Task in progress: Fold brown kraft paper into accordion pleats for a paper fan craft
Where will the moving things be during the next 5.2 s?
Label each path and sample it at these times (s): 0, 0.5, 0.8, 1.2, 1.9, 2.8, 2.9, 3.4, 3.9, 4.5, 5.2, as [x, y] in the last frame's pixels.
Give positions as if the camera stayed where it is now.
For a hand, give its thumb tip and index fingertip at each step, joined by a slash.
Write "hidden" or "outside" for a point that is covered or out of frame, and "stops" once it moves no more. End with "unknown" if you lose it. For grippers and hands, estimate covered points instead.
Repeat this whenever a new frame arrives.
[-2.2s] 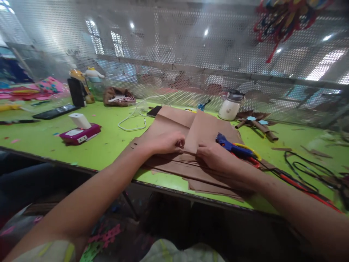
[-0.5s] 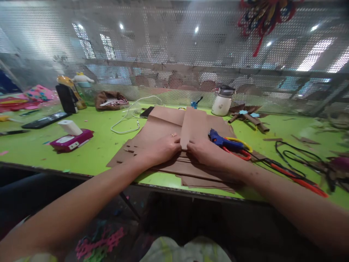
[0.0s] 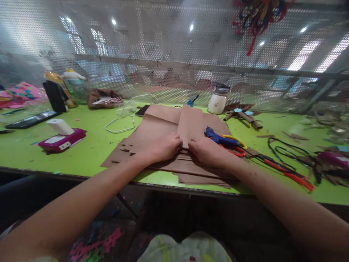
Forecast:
long brown kraft paper strip: [190, 127] [191, 128] [191, 127] [191, 127] [195, 124] [188, 128] [186, 129] [209, 113] [223, 118] [209, 120] [202, 116]
left hand: [181, 146]/[179, 149] [177, 148]/[178, 151] [181, 147]/[179, 149] [177, 147]/[178, 150] [178, 145]/[177, 148] [188, 134]/[188, 132] [189, 134]/[189, 130] [185, 131]/[186, 132] [186, 130]/[186, 131] [185, 126]/[185, 124] [180, 122]/[176, 123]
right hand: [191, 150]/[191, 151] [197, 152]/[199, 152] [197, 152]/[201, 152] [199, 155]/[200, 153] [201, 142]/[196, 143] [191, 129]/[192, 133] [190, 130]/[192, 132] [190, 134]/[187, 131] [191, 133]/[188, 132] [190, 131]/[186, 129] [186, 134]/[180, 135]

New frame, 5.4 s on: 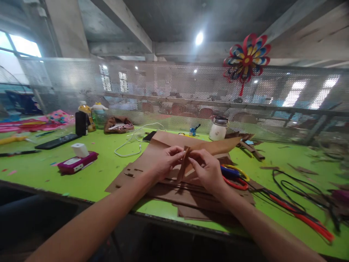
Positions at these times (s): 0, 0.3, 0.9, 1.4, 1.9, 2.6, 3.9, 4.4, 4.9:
long brown kraft paper strip: [213, 148] [212, 150] [209, 147] [209, 138] [193, 147] [193, 147] [193, 157] [195, 159] [195, 161]
right hand: [191, 160]/[188, 155] [191, 161]/[187, 147] [183, 163]/[181, 154] [186, 156]/[187, 154] [203, 144]/[205, 143] [206, 145]/[205, 135] [202, 151]/[200, 150] [203, 155]/[200, 155] [200, 156]/[198, 157]

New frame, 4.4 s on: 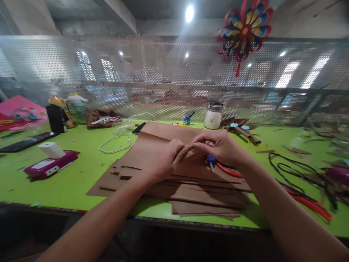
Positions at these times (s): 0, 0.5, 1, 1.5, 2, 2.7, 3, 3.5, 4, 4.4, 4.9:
long brown kraft paper strip: [188, 151] [188, 153] [189, 152] [191, 149] [191, 153] [191, 151] [195, 147] [195, 147] [196, 144] [195, 142] [194, 131]
left hand: [187, 151]/[185, 158] [189, 154]/[191, 157] [185, 155]/[184, 161] [190, 155]/[191, 158] [191, 155]/[191, 161] [188, 153]/[185, 157] [189, 154]/[185, 158] [184, 152]/[179, 159] [184, 152]/[176, 157] [180, 148]/[173, 154] [169, 133]/[171, 129]
right hand: [196, 146]/[193, 147] [193, 147]/[191, 149] [195, 149]/[195, 152] [195, 148]/[196, 149] [193, 149]/[193, 152] [194, 147]/[192, 147] [197, 142]/[197, 145] [202, 134]/[203, 140] [204, 132]/[206, 138] [205, 130]/[205, 135] [190, 146]/[187, 149]

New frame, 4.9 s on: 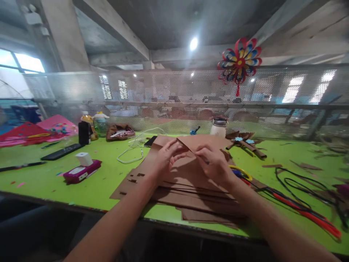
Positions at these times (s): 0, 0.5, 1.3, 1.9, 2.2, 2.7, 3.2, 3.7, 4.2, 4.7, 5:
long brown kraft paper strip: [201, 144] [226, 165] [207, 176] [183, 238] [182, 242] [188, 251] [186, 244] [185, 236] [184, 220] [190, 204] [191, 202]
left hand: [180, 146]/[181, 142] [182, 150]/[180, 154] [172, 130]/[176, 130] [187, 171]/[183, 175] [184, 173]/[181, 176] [184, 171]/[181, 177] [181, 174]/[181, 178] [185, 168]/[185, 171] [182, 163]/[182, 162] [184, 159]/[185, 157] [183, 156]/[184, 155]
right hand: [198, 156]/[195, 159] [189, 168]/[183, 165] [201, 145]/[201, 132] [205, 183]/[201, 182] [192, 178]/[184, 174] [187, 178]/[182, 176] [186, 174]/[187, 177] [188, 171]/[190, 173] [192, 163]/[193, 165] [199, 158]/[198, 158] [199, 155]/[199, 155]

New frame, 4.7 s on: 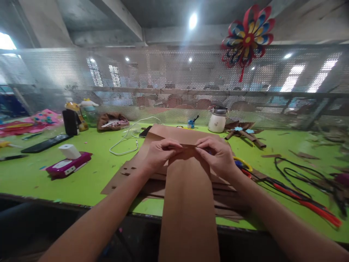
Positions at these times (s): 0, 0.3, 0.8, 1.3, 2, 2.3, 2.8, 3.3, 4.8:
long brown kraft paper strip: [189, 200] [190, 199] [192, 201] [194, 202] stops
left hand: [182, 151]/[182, 150] [181, 149]/[182, 146] [185, 148]/[179, 152] [183, 150]/[174, 154] [183, 153]/[173, 155] [183, 153]/[173, 155] [187, 156]/[189, 158] [187, 156]/[190, 159] [188, 157]/[190, 155]
right hand: [199, 150]/[197, 151] [199, 147]/[198, 147] [196, 146]/[198, 148] [194, 149]/[198, 152] [193, 152]/[196, 154] stops

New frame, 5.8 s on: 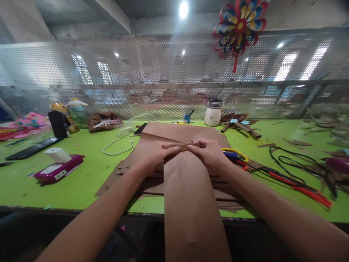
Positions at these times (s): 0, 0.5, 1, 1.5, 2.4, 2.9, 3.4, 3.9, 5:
long brown kraft paper strip: [190, 200] [194, 200] [196, 203] [198, 202] [218, 225] hidden hidden hidden [175, 184]
left hand: [180, 150]/[184, 148] [176, 148]/[177, 156] [175, 146]/[177, 158] [175, 150]/[176, 158] [180, 144]/[181, 146] unknown
right hand: [188, 147]/[191, 149] [193, 144]/[190, 147] [192, 145]/[192, 150] [194, 145]/[191, 147] [200, 121]/[178, 128] [203, 178]/[195, 142] unknown

